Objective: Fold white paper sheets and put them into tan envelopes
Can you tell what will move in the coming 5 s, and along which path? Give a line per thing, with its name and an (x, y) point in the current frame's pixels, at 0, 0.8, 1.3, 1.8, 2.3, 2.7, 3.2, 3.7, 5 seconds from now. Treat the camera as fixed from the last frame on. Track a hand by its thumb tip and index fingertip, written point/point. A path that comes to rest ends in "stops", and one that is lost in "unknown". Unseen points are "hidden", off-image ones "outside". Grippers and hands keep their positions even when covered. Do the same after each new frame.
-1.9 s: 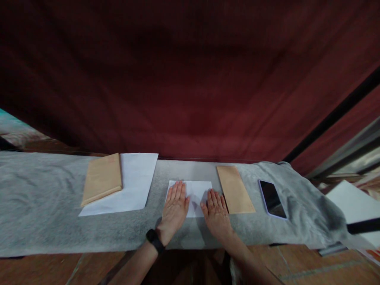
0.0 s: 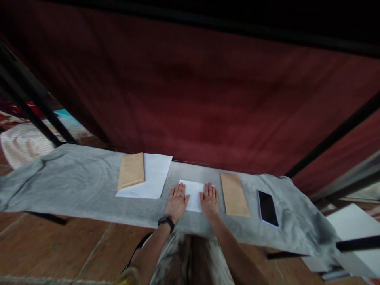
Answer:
folded white paper sheet: (194, 196) (194, 196) (194, 196) (194, 196) (194, 196) (194, 196) (194, 196) (195, 196) (202, 194)
left hand: (187, 196)/(184, 186) (186, 196)/(183, 187) (185, 196)/(183, 188) (199, 203)/(196, 194) (184, 205)/(179, 195) (197, 207)/(201, 195) (192, 192)/(192, 183) (182, 197)/(180, 188) (190, 200)/(186, 190)
right hand: (202, 194)/(207, 185) (206, 198)/(209, 189) (206, 199)/(209, 190) (201, 207)/(201, 196) (211, 210)/(213, 199) (198, 204)/(198, 194) (202, 194)/(204, 185) (205, 194)/(210, 186) (216, 200)/(211, 195)

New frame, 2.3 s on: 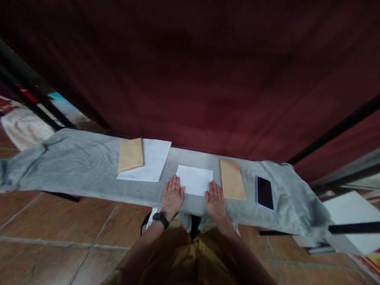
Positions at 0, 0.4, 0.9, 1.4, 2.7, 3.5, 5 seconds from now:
left hand: (182, 189)/(178, 179) (195, 191)/(199, 179) (191, 177)/(190, 168) (180, 181)/(179, 173) (187, 185)/(184, 175) (180, 187)/(180, 176) (195, 185)/(194, 174)
right hand: (208, 194)/(211, 184) (195, 188)/(196, 179) (200, 179)/(203, 171) (203, 179)/(208, 171) (213, 185)/(208, 181) (196, 194)/(196, 184) (205, 190)/(210, 180)

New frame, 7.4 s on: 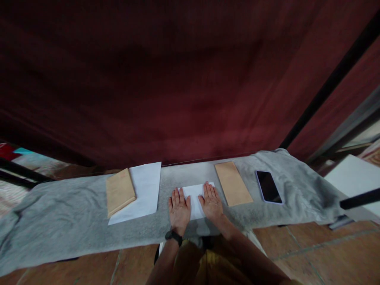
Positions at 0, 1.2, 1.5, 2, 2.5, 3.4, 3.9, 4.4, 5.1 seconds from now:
left hand: (187, 199)/(180, 190) (205, 205)/(200, 193) (201, 205)/(196, 193) (190, 211)/(184, 198) (190, 211)/(184, 199) (191, 211)/(185, 198) (191, 211)/(184, 198) (191, 211)/(184, 197) (208, 210)/(208, 198)
right hand: (201, 197)/(205, 185) (210, 210)/(214, 196) (209, 210)/(214, 195) (208, 208)/(212, 193) (195, 204)/(193, 193) (202, 203)/(206, 190) (206, 209)/(211, 195) (211, 217)/(213, 201) (217, 225)/(212, 213)

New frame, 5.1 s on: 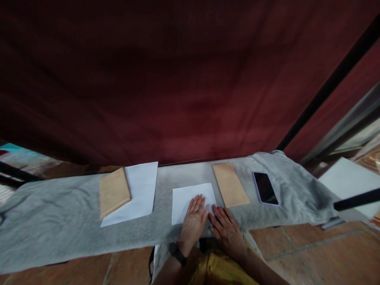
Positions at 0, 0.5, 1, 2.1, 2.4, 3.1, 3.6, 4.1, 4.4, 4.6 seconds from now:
left hand: (205, 212)/(205, 199) (209, 201)/(208, 188) (210, 200)/(212, 190) (208, 233)/(209, 217) (206, 233)/(210, 220) (202, 225)/(206, 216) (198, 207)/(195, 194) (187, 199)/(180, 189) (183, 203)/(175, 193) (183, 205)/(174, 195)
right hand: (214, 226)/(208, 215) (213, 228)/(208, 215) (214, 227)/(208, 214) (213, 223)/(208, 211) (200, 215)/(196, 205) (200, 201)/(200, 190) stops

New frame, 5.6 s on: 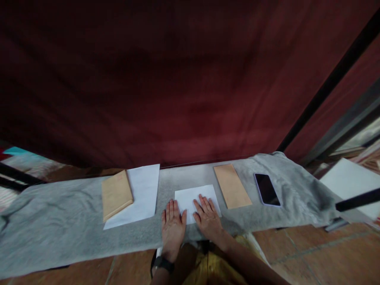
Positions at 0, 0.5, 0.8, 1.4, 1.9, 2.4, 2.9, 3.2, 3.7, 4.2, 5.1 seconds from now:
folded white paper sheet: (195, 204) (195, 204) (195, 204) (195, 202) (193, 196) (196, 207) stops
left hand: (184, 213)/(175, 201) (179, 212)/(175, 205) (179, 207)/(176, 205) (183, 208)/(180, 208) (188, 209)/(189, 204) (184, 209)/(177, 199) (188, 212)/(186, 199) (193, 211)/(194, 199) (189, 207)/(180, 197) (194, 208)/(194, 195) (205, 239)/(204, 221)
right hand: (195, 214)/(194, 201) (203, 214)/(202, 201) (202, 214)/(202, 201) (191, 223)/(189, 204) (210, 193)/(202, 190) unknown

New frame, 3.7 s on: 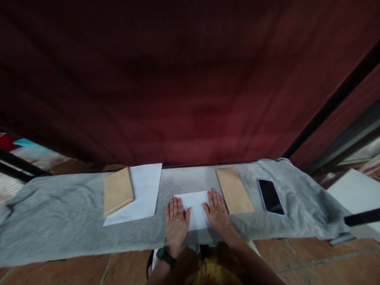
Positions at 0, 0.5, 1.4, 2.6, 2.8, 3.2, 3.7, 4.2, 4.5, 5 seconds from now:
left hand: (189, 209)/(181, 198) (194, 211)/(195, 197) (205, 243)/(204, 225) (200, 233)/(204, 219) (205, 224)/(208, 210) (211, 203)/(211, 192) (212, 235)/(219, 222) (205, 242)/(206, 220) (197, 218)/(193, 203) (192, 214)/(186, 201)
right hand: (205, 205)/(209, 193) (198, 209)/(197, 198) (194, 215)/(191, 204) (209, 239)/(204, 221) (210, 241)/(204, 226) (213, 243)/(204, 230) (221, 233)/(215, 238) (212, 216)/(209, 203) (204, 210)/(203, 198) (208, 206)/(210, 193)

